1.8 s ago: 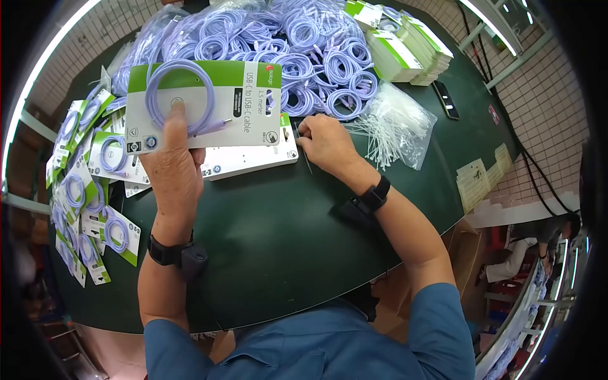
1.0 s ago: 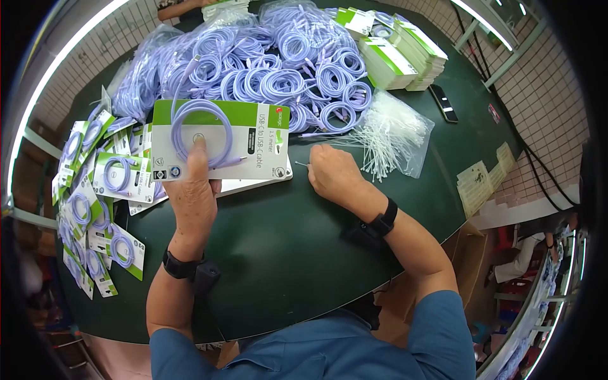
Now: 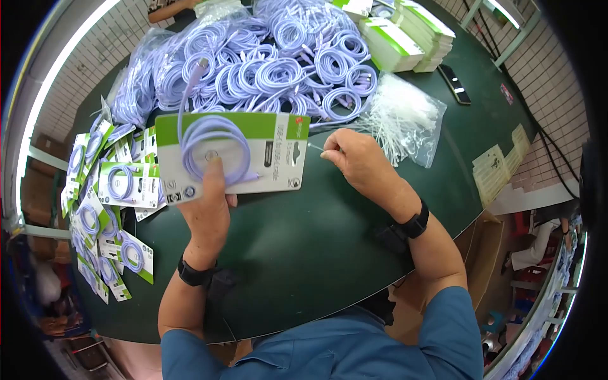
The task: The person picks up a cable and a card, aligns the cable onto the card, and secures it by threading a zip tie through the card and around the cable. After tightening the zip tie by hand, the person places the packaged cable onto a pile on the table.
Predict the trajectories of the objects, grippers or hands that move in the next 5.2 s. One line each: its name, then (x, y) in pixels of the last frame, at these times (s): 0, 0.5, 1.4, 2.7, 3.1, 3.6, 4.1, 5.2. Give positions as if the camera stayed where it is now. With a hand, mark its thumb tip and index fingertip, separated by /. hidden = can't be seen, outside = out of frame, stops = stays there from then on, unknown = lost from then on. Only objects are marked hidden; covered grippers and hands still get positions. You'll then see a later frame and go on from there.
green and white packaging card: (233, 155) (324, 246) (332, 268) (330, 270) (333, 272) (285, 177) (306, 135) (299, 139)
coiled purple USB cable: (216, 150) (355, 260) (386, 305) (384, 304) (391, 305) (293, 183) (294, 134) (301, 135)
white zip tie: (318, 148) (331, 146) (360, 213) (340, 225) (338, 235) (282, 227) (306, 191) (315, 188)
left hand: (215, 159)/(209, 151) (307, 248)/(320, 228) (307, 263)/(327, 252) (303, 267)/(323, 253) (311, 263)/(327, 256) (296, 198)/(291, 168) (290, 147)/(278, 134) (299, 153)/(292, 142)
right hand: (324, 156)/(330, 150) (335, 154)/(336, 158) (337, 235)/(338, 215) (322, 239)/(325, 226) (330, 249)/(327, 239) (368, 161)/(379, 131) (319, 186)/(312, 177) (310, 177)/(310, 173)

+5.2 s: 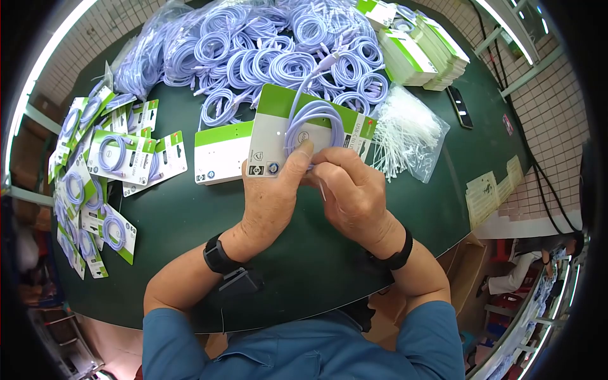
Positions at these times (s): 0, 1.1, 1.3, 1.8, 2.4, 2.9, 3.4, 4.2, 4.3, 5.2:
green and white packaging card: (312, 135) (317, 130) (311, 128) (311, 127) (316, 133) (330, 146) stops
coiled purple USB cable: (314, 131) (320, 129) (315, 126) (314, 124) (318, 133) (333, 143) stops
white zip tie: (320, 187) (314, 207) (311, 204) (305, 207) (317, 207) (332, 174) (325, 184) (330, 192) stops
left hand: (310, 149)/(303, 136) (310, 145)/(294, 121) (296, 142)/(285, 121) (306, 138)/(297, 118) (305, 147)/(292, 124) (325, 161)/(319, 143) (321, 158)/(317, 145) (319, 155)/(313, 139) (320, 154)/(313, 138) (323, 160)/(318, 147)
right hand: (315, 175)/(318, 171) (314, 188)/(317, 188) (309, 199)/(314, 197) (307, 220)/(313, 219) (309, 198)/(323, 198) (339, 163)/(352, 161) (339, 180)/(335, 170) (340, 189)/(338, 185) (340, 187)/(338, 183) (335, 176)/(332, 174)

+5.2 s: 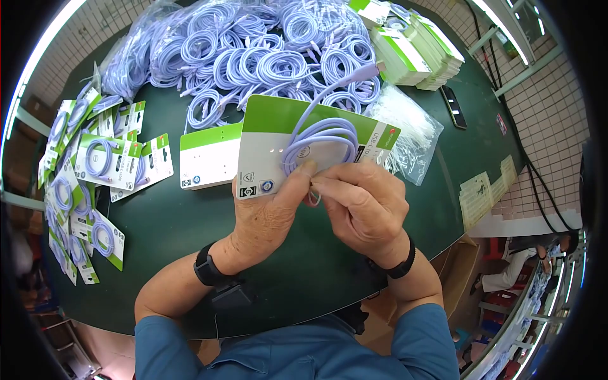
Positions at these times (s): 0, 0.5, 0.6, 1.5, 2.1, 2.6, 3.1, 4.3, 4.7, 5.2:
green and white packaging card: (315, 147) (316, 149) (317, 153) (336, 164) (342, 170) (338, 169) (336, 190) (292, 140) (290, 143) (304, 191)
coiled purple USB cable: (321, 147) (316, 147) (316, 147) (334, 171) (341, 179) (343, 178) (330, 195) (238, 131) (274, 142) (291, 199)
white zip tie: (314, 199) (312, 199) (315, 200) (321, 207) (323, 210) hidden hidden hidden hidden (296, 218)
left hand: (310, 166)/(306, 152) (304, 165)/(303, 157) (305, 165)/(305, 156) (320, 179)/(322, 163) (327, 185)/(326, 169) (330, 187)/(327, 168) (329, 200)/(329, 178) (249, 143)/(252, 129) (220, 135)/(215, 113) (278, 198)/(279, 146)
right hand: (324, 183)/(320, 182) (322, 189)/(319, 184) (325, 190)/(322, 182) (376, 187)/(353, 165) (368, 194)/(347, 177) (338, 195)/(330, 156) (334, 157)/(332, 156) (367, 160)/(367, 140) (363, 157)/(365, 135) (335, 177)/(326, 161)

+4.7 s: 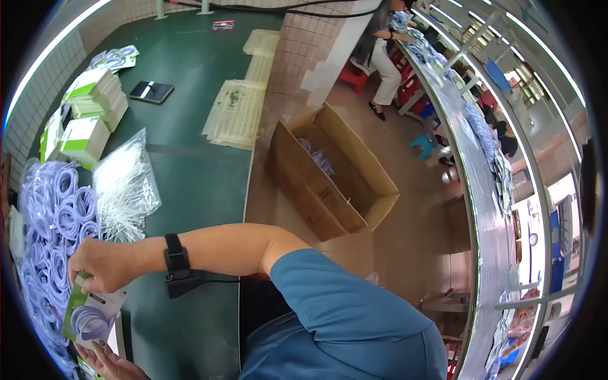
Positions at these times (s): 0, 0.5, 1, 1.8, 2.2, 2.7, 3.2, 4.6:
green and white packaging card: (93, 312) (114, 329) (119, 335) (122, 343) (119, 341) (121, 341) (116, 339) (125, 328)
coiled purple USB cable: (90, 323) (119, 337) (124, 339) (127, 347) (124, 345) (125, 343) (123, 343) (128, 336)
white zip tie: hidden (129, 344) (130, 343) (114, 341) (113, 340) (114, 340) (112, 339) (114, 329)
left hand: (90, 341)/(80, 332) (122, 341)/(88, 328) (129, 338)/(110, 329) (137, 356)/(122, 351) (130, 353)/(122, 354) (131, 352)/(121, 352) (124, 349)/(118, 351) (129, 346)/(122, 345)
right hand: (93, 290)/(81, 281) (107, 309)/(98, 307) (119, 332)/(106, 334) (128, 336)/(118, 333) (128, 333)/(117, 334) (128, 331)/(119, 335) (125, 331)/(115, 334) (114, 259)/(112, 256)

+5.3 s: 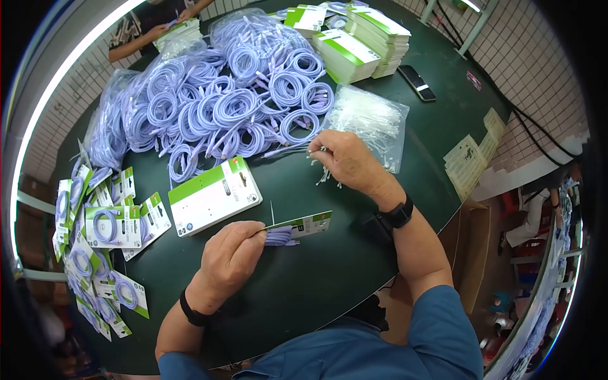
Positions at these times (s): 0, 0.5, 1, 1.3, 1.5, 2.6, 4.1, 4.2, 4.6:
green and white packaging card: (285, 228) (291, 234) (294, 238) (294, 241) (293, 238) hidden hidden hidden (294, 239)
coiled purple USB cable: (278, 237) (283, 242) (286, 246) (287, 247) (286, 244) hidden hidden hidden (287, 245)
white zip tie: (273, 214) (277, 217) (278, 221) (278, 225) (276, 223) hidden hidden hidden (279, 228)
white zip tie: (314, 155) (336, 128) (325, 143) (316, 175) (300, 192) (278, 209) (278, 212) stops
left hand: (260, 239)/(260, 236) (263, 243)/(265, 242) (265, 251)/(267, 244) (267, 252)/(269, 247) (268, 247)/(267, 245) unknown
right hand: (313, 156)/(314, 151) (332, 121)/(332, 121) (329, 125)/(324, 125) (310, 149)/(308, 149) (299, 155)/(298, 155) (272, 188)/(274, 190) (269, 193)/(272, 195) stops

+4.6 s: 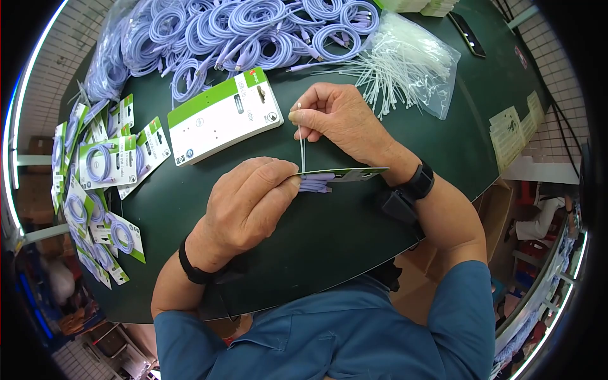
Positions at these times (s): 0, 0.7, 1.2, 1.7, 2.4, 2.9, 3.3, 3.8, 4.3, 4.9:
green and white packaging card: (323, 175) (322, 174) (311, 179) (280, 158) (267, 157) (277, 172) (283, 179) (286, 180) (290, 187) (293, 190)
coiled purple USB cable: (313, 182) (316, 183) (309, 187) (271, 166) (261, 165) (276, 173) (282, 178) (287, 181) (289, 184) (291, 188)
white zip tie: (305, 159) hidden hidden (281, 180) (276, 180) (292, 190) (295, 195) (296, 199) (299, 204) (301, 207)
white zip tie: (301, 140) (312, 196) (316, 190) (294, 153) (272, 145) (264, 125) (289, 143) (291, 139) (282, 149) (283, 142)
left hand: (290, 183)/(289, 184) (291, 185)/(291, 182) (286, 184)/(285, 183) (253, 161)/(249, 150) (246, 161)/(240, 150) (263, 163)/(259, 153) (268, 172)/(268, 158) (271, 168)/(276, 153) (269, 174)/(275, 160) (273, 177)/(279, 165)
right hand: (293, 115)/(295, 117) (299, 154)/(302, 151) (292, 160)/(283, 153) (305, 135)/(305, 119) (294, 146)/(272, 144) (282, 146)/(271, 119) (292, 166)/(275, 141) (286, 154)/(280, 138) (280, 139)/(285, 133) (277, 129)/(285, 124)

